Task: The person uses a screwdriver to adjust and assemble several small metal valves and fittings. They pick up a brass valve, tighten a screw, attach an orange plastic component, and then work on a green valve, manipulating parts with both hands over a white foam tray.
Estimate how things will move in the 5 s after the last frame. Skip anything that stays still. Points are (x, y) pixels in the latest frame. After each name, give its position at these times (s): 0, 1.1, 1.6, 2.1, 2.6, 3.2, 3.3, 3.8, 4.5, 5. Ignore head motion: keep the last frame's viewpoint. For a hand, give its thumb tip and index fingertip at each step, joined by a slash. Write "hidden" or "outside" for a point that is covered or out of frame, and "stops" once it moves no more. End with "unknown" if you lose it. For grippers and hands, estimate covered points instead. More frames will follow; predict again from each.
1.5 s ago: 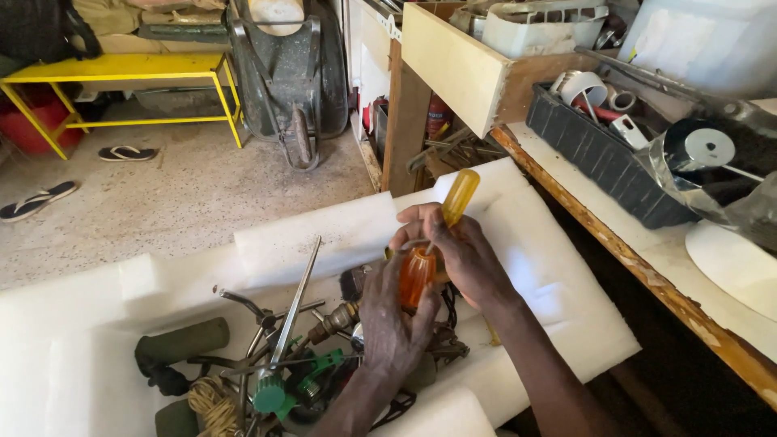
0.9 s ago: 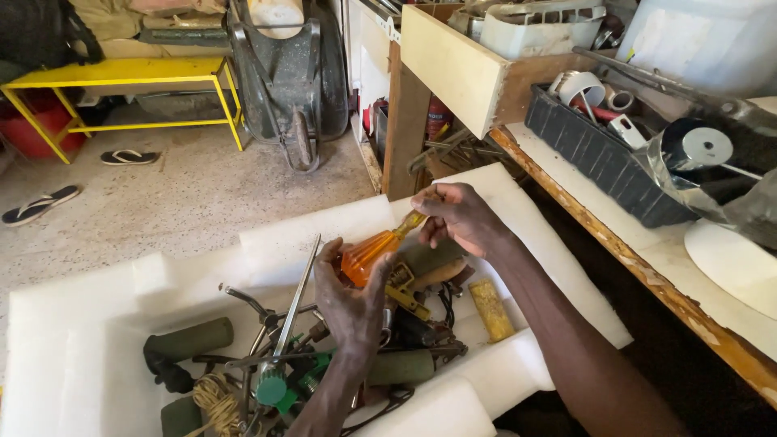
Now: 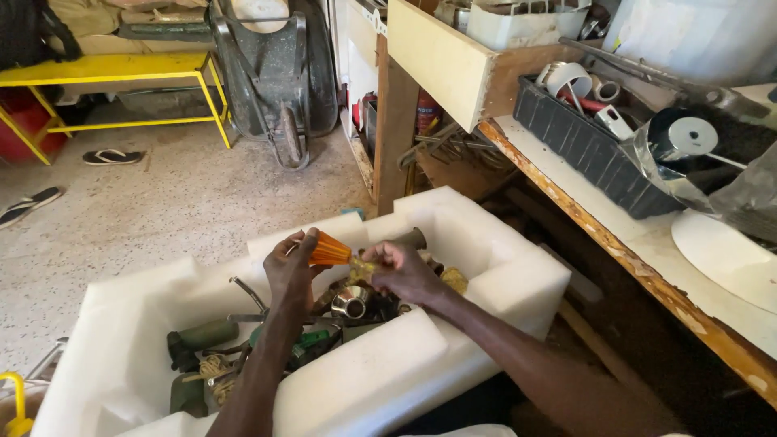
yellow-handled screwdriver: (362, 266) (365, 253) (354, 260) (340, 256) stops
orange ribbed plastic cone: (325, 250) (318, 242) (310, 252) (299, 247) (301, 249) (307, 251) stops
left hand: (314, 227)/(305, 236) (298, 225)/(302, 222) (299, 230)/(287, 230) (282, 228)/(283, 232) (287, 227)/(276, 229) (292, 229)/(296, 232) (294, 228)/(300, 235) stops
right hand: (370, 281)/(365, 257) (383, 249)/(374, 253) (363, 272)/(362, 251) (360, 268)/(366, 253) (365, 260)/(366, 257) (365, 269)/(370, 246) (369, 270)/(371, 244) (366, 268)/(372, 244) (374, 261)/(375, 254) (372, 265)/(376, 252)

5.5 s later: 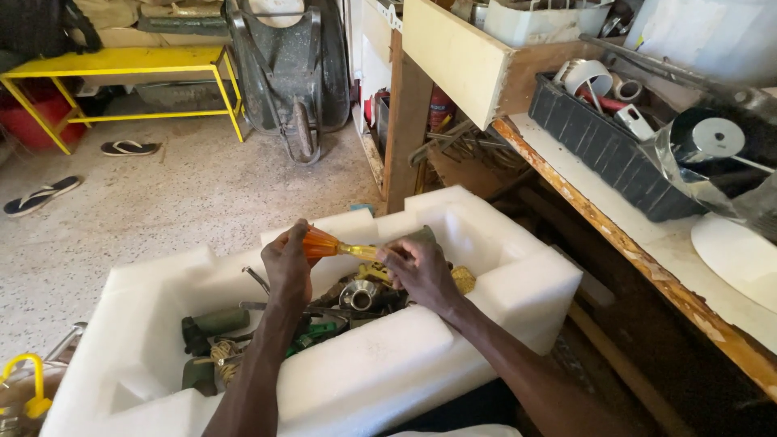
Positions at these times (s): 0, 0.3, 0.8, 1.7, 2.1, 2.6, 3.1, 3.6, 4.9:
yellow-handled screwdriver: (353, 250) (352, 251) (352, 251) (354, 250) (351, 248) (350, 250) (349, 252) (349, 252) (370, 254)
orange ribbed plastic cone: (317, 244) (314, 244) (315, 244) (317, 245) (313, 245) (313, 245) (313, 246) (313, 244) (332, 246)
left hand: (304, 220)/(312, 227) (299, 221)/(307, 229) (301, 222)/(308, 228) (307, 222)/(306, 227) (300, 222)/(303, 227) (298, 221)/(301, 228) (300, 221)/(301, 227) (300, 220)/(302, 227) (331, 225)/(316, 220)
right hand: (381, 253)/(383, 257) (372, 267)/(377, 242) (377, 265)/(380, 241) (382, 258)/(381, 251) (380, 265)/(379, 237) (375, 265)/(378, 233) (375, 266)/(380, 243) (375, 266)/(379, 240) (391, 240)/(378, 245)

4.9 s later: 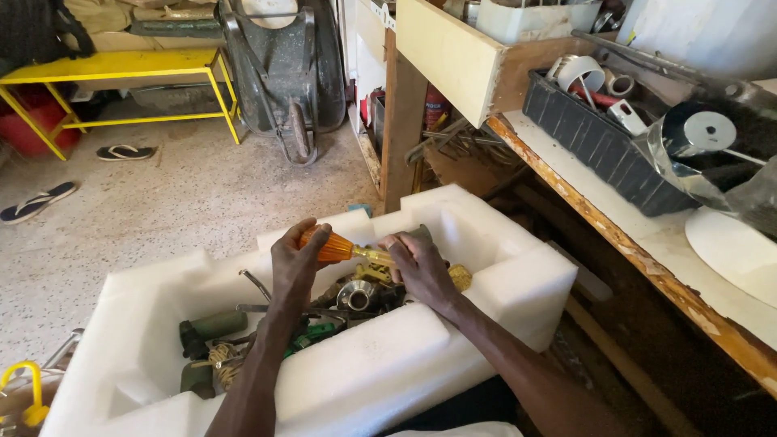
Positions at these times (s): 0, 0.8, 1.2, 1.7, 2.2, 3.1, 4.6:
yellow-handled screwdriver: (368, 254) (359, 249) (358, 250) (375, 237) (416, 242) (423, 241) (403, 226)
orange ribbed plastic cone: (330, 246) (322, 244) (320, 245) (305, 242) (336, 291) hidden (307, 301)
brass sprinkler valve: (373, 273) (373, 273) (373, 273) (373, 273) (373, 273) (378, 265) (309, 244)
left hand: (329, 225)/(314, 220) (319, 222)/(289, 224) (316, 224)/(286, 225) (294, 220)/(271, 228) (323, 272)/(330, 260) (356, 278)/(346, 295) (320, 233)/(326, 241)
right hand: (388, 239)/(376, 245) (381, 260)/(380, 241) (374, 258)/(379, 242) (409, 222)/(396, 244) (456, 208)/(436, 222) (467, 207)/(447, 218) (428, 216)/(436, 213)

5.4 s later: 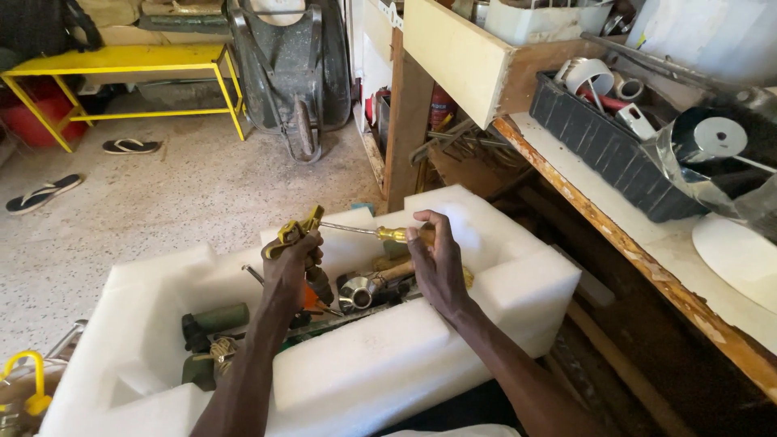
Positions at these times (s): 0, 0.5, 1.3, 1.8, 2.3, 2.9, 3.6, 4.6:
yellow-handled screwdriver: (385, 233) (389, 227) (408, 226) (423, 216) (376, 221) (371, 235) (361, 243) (357, 255)
brass sprinkler valve: (302, 243) (304, 242) (305, 249) (309, 252) (318, 249) (321, 254) (324, 257) (324, 264)
left hand: (316, 232)/(317, 241) (315, 234)/(318, 243) (294, 216)/(310, 234) (265, 214)/(309, 231) (254, 209)/(325, 212) (305, 214)/(319, 235) (322, 220)/(333, 224) (324, 237)/(322, 231)
right hand: (413, 229)/(414, 217) (418, 226)/(416, 235) (447, 213)/(434, 226) (403, 206)/(409, 213) (353, 226)/(352, 236) (348, 241)/(344, 241) (348, 257)/(344, 237) (349, 274)/(357, 271)

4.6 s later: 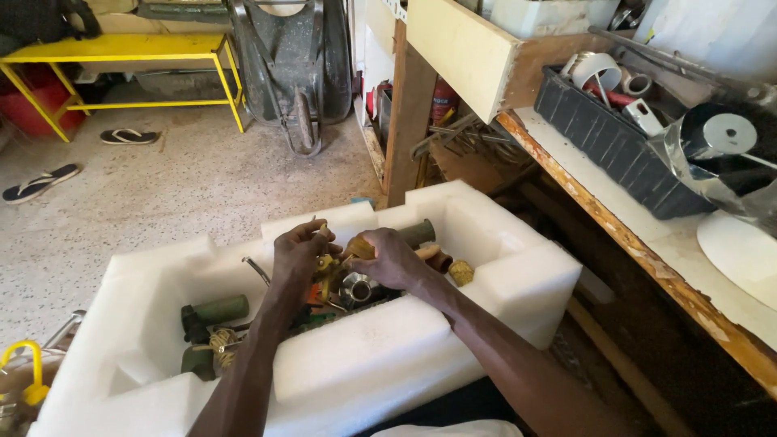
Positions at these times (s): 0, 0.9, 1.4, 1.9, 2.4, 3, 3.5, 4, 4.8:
yellow-handled screwdriver: (359, 249) (379, 225) (363, 236) (384, 215) (376, 227) (357, 240) (348, 245) (350, 246) (336, 249)
brass sprinkler valve: (327, 257) (347, 226) (340, 234) (324, 236) (319, 236) stops
left hand: (327, 230)/(324, 225) (367, 258)/(319, 199) (350, 244)/(338, 218) (308, 221)/(302, 215) (304, 227)/(302, 222) (293, 233)/(290, 227) stops
right hand: (351, 268)/(359, 266) (362, 235)/(365, 240) (356, 253)/(345, 234) (366, 205)/(360, 223) (388, 196)/(386, 215) (356, 237)/(358, 229) (342, 243)/(344, 237) (341, 246)/(343, 239) (349, 256)/(347, 240)

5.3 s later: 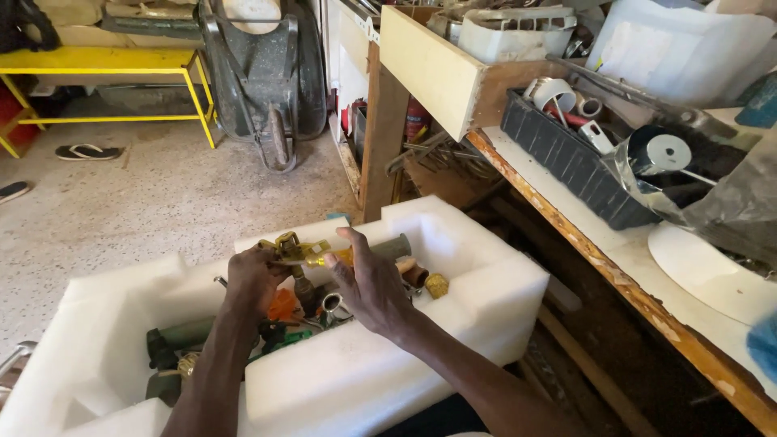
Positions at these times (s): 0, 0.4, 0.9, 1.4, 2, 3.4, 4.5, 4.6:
yellow-handled screwdriver: (321, 260) (324, 260) (323, 263) (331, 265) (331, 261) (327, 269) (345, 269) (345, 271)
left hand: (270, 249)/(269, 246) (275, 244)/(288, 244) (275, 243)/(287, 249) (277, 251)/(287, 242) (284, 243)/(286, 236) (331, 256)/(311, 264) (307, 256)/(304, 266) (308, 257)/(306, 264)
right hand: (330, 254)/(337, 232) (337, 264)/(350, 270) (329, 275)/(344, 252) (341, 272)/(353, 271) (343, 276)/(347, 252) (340, 279)/(333, 258) (355, 281)/(354, 258) (350, 285)/(351, 264)

